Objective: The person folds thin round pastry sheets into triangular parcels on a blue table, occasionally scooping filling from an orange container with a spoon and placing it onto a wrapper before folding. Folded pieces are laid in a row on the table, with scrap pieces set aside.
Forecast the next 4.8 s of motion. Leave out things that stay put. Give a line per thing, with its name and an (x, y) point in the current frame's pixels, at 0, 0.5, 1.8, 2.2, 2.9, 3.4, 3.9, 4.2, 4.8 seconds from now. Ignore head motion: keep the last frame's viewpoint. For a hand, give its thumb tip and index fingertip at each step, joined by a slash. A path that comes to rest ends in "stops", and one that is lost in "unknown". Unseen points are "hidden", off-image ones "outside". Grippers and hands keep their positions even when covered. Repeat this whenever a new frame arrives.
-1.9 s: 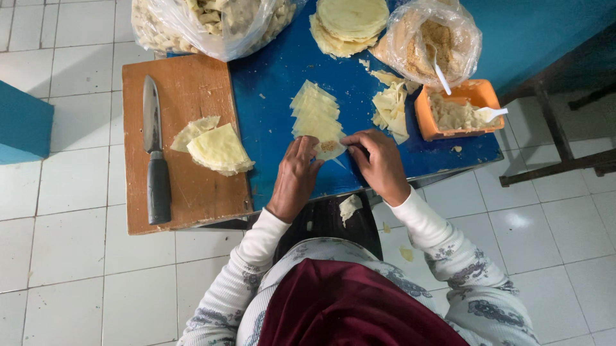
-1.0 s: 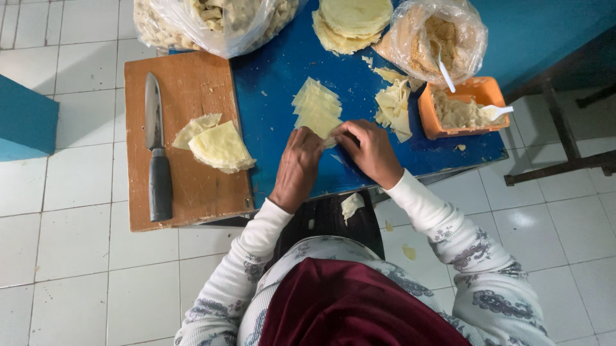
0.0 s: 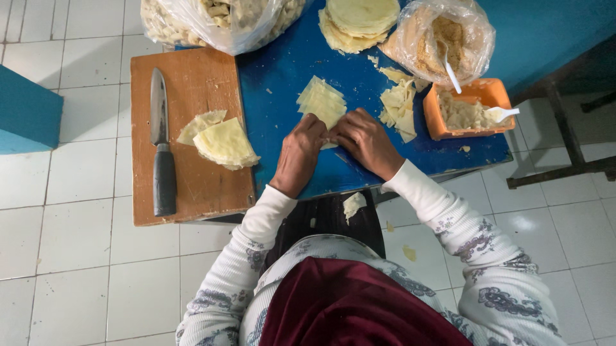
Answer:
white plastic spoon: (449, 69) (449, 69) hidden (448, 63) (450, 46) (391, 97) (341, 132) (343, 132) (398, 96)
left hand: (325, 138)/(322, 137) (318, 138)/(317, 131) (328, 161)/(329, 141) (324, 159)/(326, 143) (323, 160)/(325, 143) (314, 148)/(301, 138) (311, 143)/(306, 142) (312, 138)/(310, 139) (311, 142)/(311, 139)
right hand: (334, 139)/(333, 133) (340, 145)/(331, 133) outside (456, 78)/(461, 67) (461, 52)/(458, 45) (415, 112)/(410, 103) (369, 136)/(360, 129) (382, 135)/(371, 129) (406, 89)/(396, 83)

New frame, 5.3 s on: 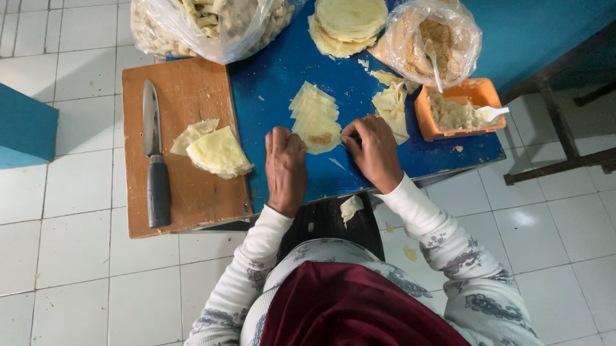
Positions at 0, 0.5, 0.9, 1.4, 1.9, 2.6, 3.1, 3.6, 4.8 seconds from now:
left hand: (302, 147)/(300, 147) (311, 141)/(306, 143) (312, 150)/(313, 136) (309, 160)/(308, 135) (300, 148)/(299, 146) (300, 142)/(302, 139) (320, 146)/(309, 132) (309, 129)/(312, 130) (311, 132)/(314, 130)
right hand: (343, 139)/(348, 134) (339, 139)/(334, 132) (335, 143)/(333, 137) (336, 138)/(334, 133) (334, 138)/(334, 135) (334, 138)/(333, 135) (335, 136)/(334, 134) (328, 126)/(332, 126) (325, 137)/(324, 129)

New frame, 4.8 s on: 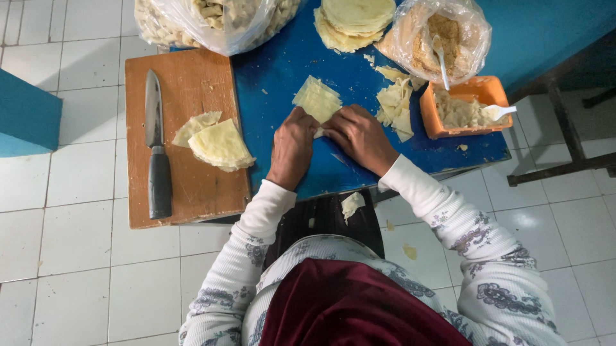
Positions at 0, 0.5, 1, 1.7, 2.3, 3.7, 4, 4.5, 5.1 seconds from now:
thin pastry wrapper: (320, 129) (319, 130) (319, 128) (322, 131) (321, 120) (318, 113) (327, 100) (328, 102) (327, 107)
left hand: (314, 127)/(317, 125) (316, 124)/(315, 124) (315, 121)/(315, 122) (321, 136)/(317, 128) (319, 128)/(316, 125) (311, 122)/(310, 113) (317, 147)/(318, 127) (323, 153)/(322, 130) (317, 140)/(306, 117)
right hand: (327, 132)/(327, 125) (322, 142)/(328, 128) (324, 137)/(326, 124) (326, 130)/(328, 123) (324, 127)/(327, 122) (334, 119)/(327, 110) (344, 111)/(322, 97) (332, 106)/(328, 99) (335, 106)/(327, 100)

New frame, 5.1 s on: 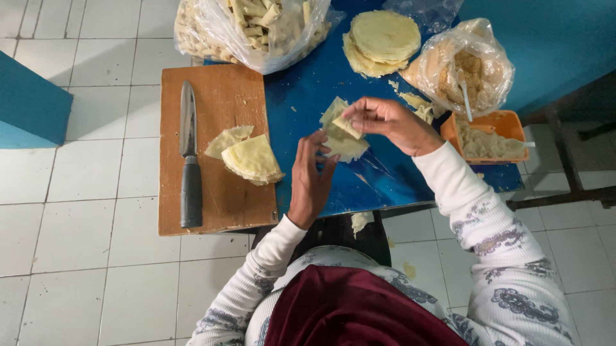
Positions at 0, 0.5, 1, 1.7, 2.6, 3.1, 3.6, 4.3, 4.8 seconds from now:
white plastic spoon: (465, 94) (465, 94) (465, 94) (465, 94) (465, 94) (465, 94) (451, 91) (469, 98) (438, 103)
thin pastry wrapper: (347, 126) (344, 155) (346, 160) (349, 162) outside hidden hidden hidden hidden
left hand: (336, 157)/(326, 134) (336, 158)/(337, 149) (339, 164)/(340, 155) (341, 168)/(342, 153) (334, 162)/(325, 140) (317, 141)/(306, 120) (329, 155)/(312, 138) (326, 163)/(314, 156) (326, 163)/(315, 156)
right hand: (355, 126)/(347, 119) (349, 165)/(345, 150) (354, 168)/(357, 158) (353, 168)/(354, 153) (336, 11)/outside (465, 73)/(462, 67) (451, 107)/(465, 93) (481, 105)/(477, 99) (456, 117)/(450, 109)

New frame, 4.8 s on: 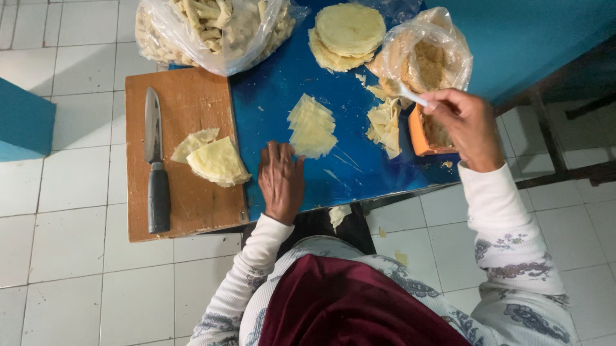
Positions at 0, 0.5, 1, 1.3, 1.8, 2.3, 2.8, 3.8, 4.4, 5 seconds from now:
white plastic spoon: (408, 94) (331, 138) (349, 132) (441, 73) (431, 87) stops
thin pastry wrapper: (314, 141) (314, 141) (314, 141) (314, 141) (316, 142) (315, 144) (315, 145) (313, 141) (312, 136) (309, 119)
left hand: (304, 159)/(292, 153) (301, 155)/(293, 154) (302, 151)/(300, 153) (300, 151)/(298, 153) (304, 151)/(299, 147) (305, 150)/(302, 140) (319, 163)/(311, 143) (308, 139)/(308, 139) (304, 134)/(308, 132) (316, 162)/(313, 141)
right hand: (428, 107)/(422, 99) (351, 138)/(346, 135) (376, 133)/(371, 128) (454, 88)/(450, 84) (340, 150)/(342, 139) (333, 145)/(329, 137) (328, 144)/(328, 139) (320, 145)/(320, 138) (319, 140)/(318, 131) (331, 127)/(310, 107)

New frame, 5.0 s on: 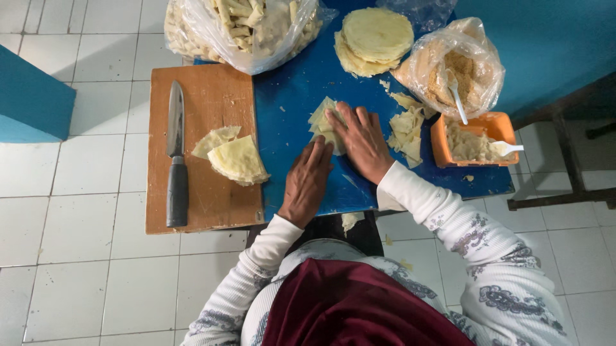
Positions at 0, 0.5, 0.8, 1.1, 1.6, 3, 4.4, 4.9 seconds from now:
white plastic spoon: (456, 97) (456, 97) (456, 97) (456, 97) (454, 90) (345, 137) (461, 100) (461, 100)
left hand: (331, 165)/(329, 144) (341, 172)/(340, 148) (342, 172)/(343, 149) (340, 171)/(341, 151) (337, 170)/(339, 150) (315, 149)/(305, 144) (315, 145)/(312, 136) (322, 141)/(317, 130)
right hand: (348, 131)/(329, 110) (334, 123)/(323, 103) outside (455, 35)/(455, 27) (463, 105)/(471, 104) (363, 139)/(363, 136) (356, 146)/(357, 137) (349, 148)/(343, 138)

